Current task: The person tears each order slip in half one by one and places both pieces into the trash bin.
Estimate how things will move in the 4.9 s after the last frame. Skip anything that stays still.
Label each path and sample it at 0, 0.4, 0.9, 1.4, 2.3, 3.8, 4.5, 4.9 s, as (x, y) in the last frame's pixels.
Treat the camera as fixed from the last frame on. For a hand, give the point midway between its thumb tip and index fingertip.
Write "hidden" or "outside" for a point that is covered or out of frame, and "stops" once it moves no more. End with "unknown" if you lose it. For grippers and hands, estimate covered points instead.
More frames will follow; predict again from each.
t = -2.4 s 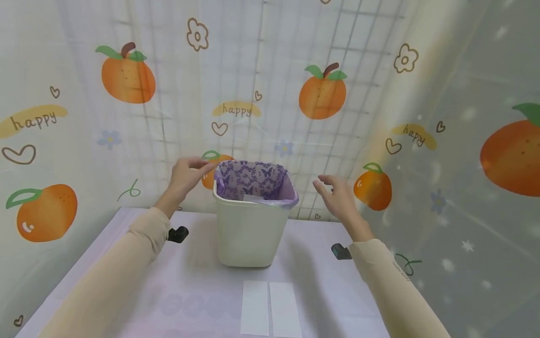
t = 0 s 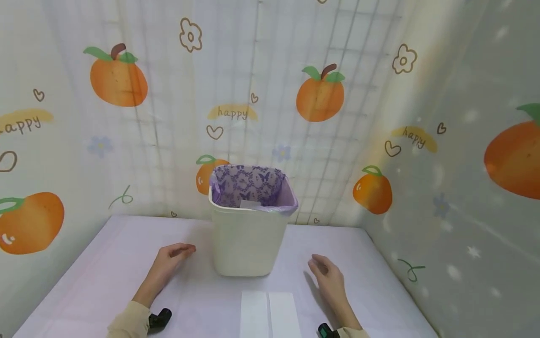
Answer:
left hand: (215, 245) (214, 246) (225, 257) (235, 268) (239, 274) (256, 282) (266, 297) (261, 300)
right hand: (327, 255) (327, 255) (324, 256) (322, 257) (322, 259) (304, 267) (301, 267) (298, 266)

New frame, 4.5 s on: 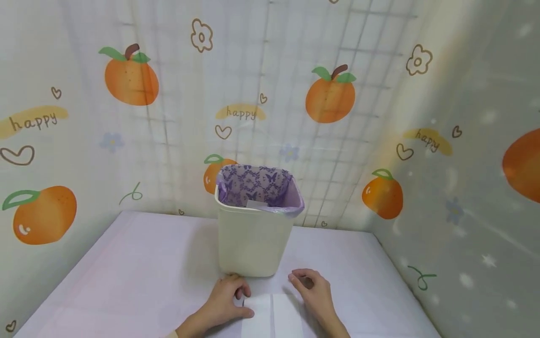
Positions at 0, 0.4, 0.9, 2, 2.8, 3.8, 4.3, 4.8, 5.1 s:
white paper order slip: (256, 317) (256, 314) (255, 313) (244, 305) (247, 314) (250, 314) (254, 302) (258, 278) (259, 265)
left hand: (269, 299) (264, 301) (264, 298) (264, 283) (268, 289) (272, 289) (276, 280) (281, 258) (281, 245)
right hand: (307, 270) (303, 269) (286, 280) (285, 294) (277, 295) (277, 293) (281, 283) (285, 263) (287, 250)

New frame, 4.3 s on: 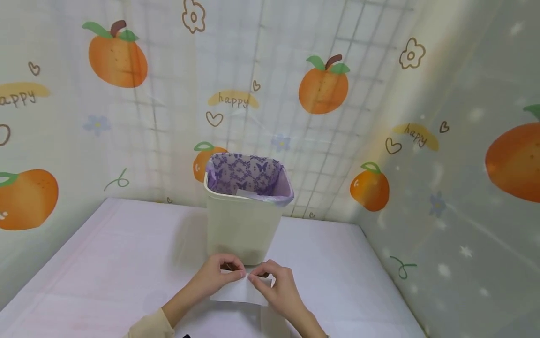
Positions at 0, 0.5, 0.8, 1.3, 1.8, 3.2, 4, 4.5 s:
white paper order slip: (240, 289) (245, 266) (246, 253) (250, 235) (249, 225) (258, 189) (254, 171) (254, 171)
left hand: (263, 268) (268, 247) (269, 234) (271, 217) (271, 206) (276, 172) (275, 155) (275, 155)
right hand: (268, 271) (273, 251) (275, 238) (277, 221) (277, 209) (285, 172) (280, 157) (281, 155)

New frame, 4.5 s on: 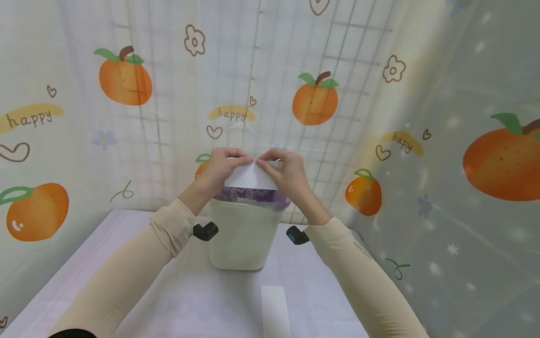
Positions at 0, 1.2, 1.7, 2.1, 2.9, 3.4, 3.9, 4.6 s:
white paper order slip: (251, 177) (256, 167) (268, 167) (264, 182) hidden hidden hidden hidden
left hand: (270, 162) (258, 167) (251, 166) (250, 166) (234, 163) (219, 168) (210, 186) (205, 210)
right hand: (276, 162) (290, 148) (292, 150) (288, 162) (313, 172) (323, 184) (325, 198) (319, 220)

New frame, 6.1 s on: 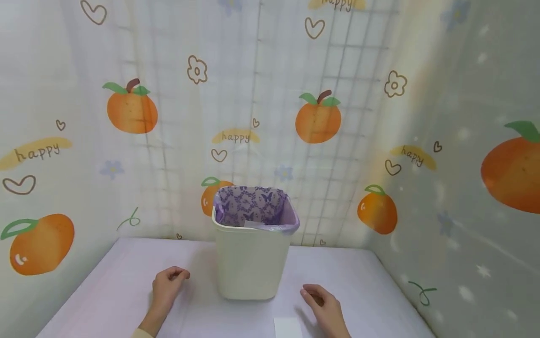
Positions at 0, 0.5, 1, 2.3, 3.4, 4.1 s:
white paper order slip: (289, 330) (289, 330) (287, 325) (288, 333) (262, 325) (256, 325)
left hand: (208, 268) (210, 272) (212, 273) (214, 276) (230, 283) (259, 302)
right hand: (316, 283) (305, 301) (303, 307) (301, 320) (284, 307) (284, 303)

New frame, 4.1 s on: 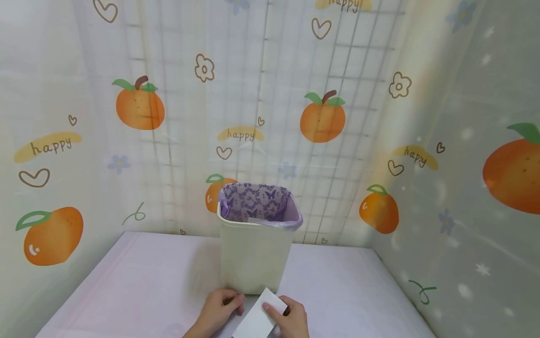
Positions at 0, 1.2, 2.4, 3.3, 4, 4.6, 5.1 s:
white paper order slip: (258, 318) (252, 322) (251, 332) (258, 302) (262, 276) (263, 259) (263, 241)
left hand: (261, 297) (268, 303) (272, 307) (278, 279) (284, 254) (283, 237) (283, 221)
right hand: (285, 299) (278, 301) (275, 309) (280, 281) (287, 256) (286, 240) (286, 224)

